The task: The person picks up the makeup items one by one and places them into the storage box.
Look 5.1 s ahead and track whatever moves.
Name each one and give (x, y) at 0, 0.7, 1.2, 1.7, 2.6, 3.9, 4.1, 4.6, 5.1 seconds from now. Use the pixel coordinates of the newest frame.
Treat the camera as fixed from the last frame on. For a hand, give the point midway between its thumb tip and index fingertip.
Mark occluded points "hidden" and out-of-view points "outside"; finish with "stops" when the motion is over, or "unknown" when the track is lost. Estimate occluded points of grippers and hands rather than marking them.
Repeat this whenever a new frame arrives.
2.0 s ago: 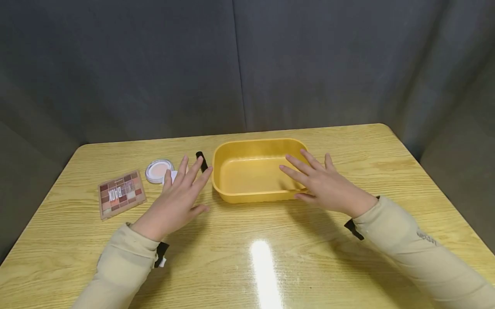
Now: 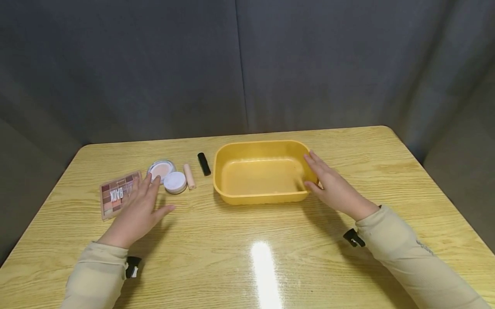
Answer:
left hand: (173, 188) (160, 188) (151, 188) (141, 187) (135, 187) (131, 191) (124, 188) (125, 186) (117, 188)
right hand: (303, 168) (310, 162) (312, 160) (312, 161) stops

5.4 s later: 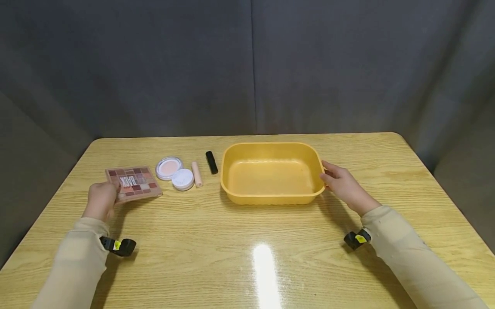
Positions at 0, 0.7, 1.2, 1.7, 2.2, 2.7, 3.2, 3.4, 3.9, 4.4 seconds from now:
pink rectangular eyeshadow palette: (134, 184) (129, 182) (135, 181) (143, 182) (146, 180) (154, 178) (160, 178) (165, 178) (171, 176) hidden
left hand: (130, 181) (119, 178) (124, 178) (132, 178) (136, 175) (141, 173) (146, 174) (150, 174) (158, 172) unknown

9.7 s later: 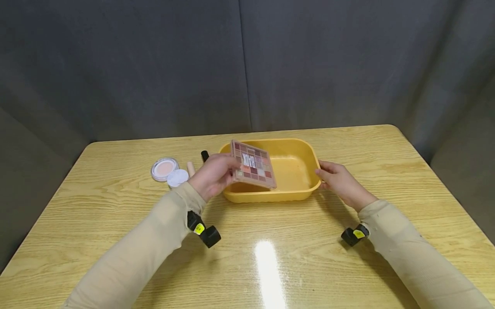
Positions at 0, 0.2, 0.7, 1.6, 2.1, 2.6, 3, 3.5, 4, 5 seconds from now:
pink rectangular eyeshadow palette: (254, 165) (256, 165) (262, 167) (269, 168) (274, 169) (280, 169) (284, 169) (288, 168) (289, 168) (287, 173)
left hand: (242, 158) (244, 158) (251, 160) (260, 162) (266, 162) (271, 161) (276, 161) (281, 161) (284, 163) (276, 166)

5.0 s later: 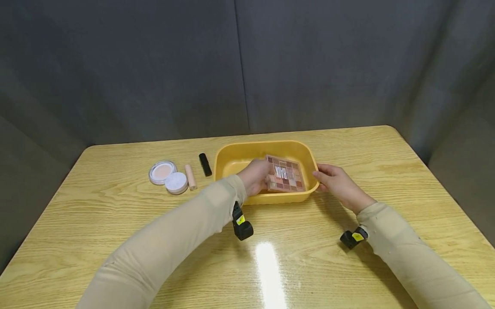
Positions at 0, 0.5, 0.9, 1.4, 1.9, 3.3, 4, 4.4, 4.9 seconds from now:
left hand: (274, 168) (272, 171) (272, 170) (276, 171) (273, 170) (259, 169) (248, 167) (245, 168) (238, 167)

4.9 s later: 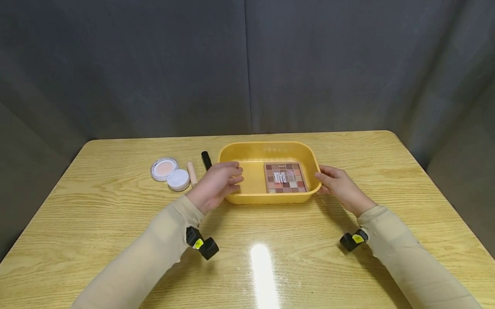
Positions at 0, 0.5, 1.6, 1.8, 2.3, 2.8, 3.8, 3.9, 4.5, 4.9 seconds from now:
left hand: (241, 166) (236, 167) (222, 163) (219, 162) (211, 162) (201, 163) (191, 161) (190, 161) (185, 160) (182, 158)

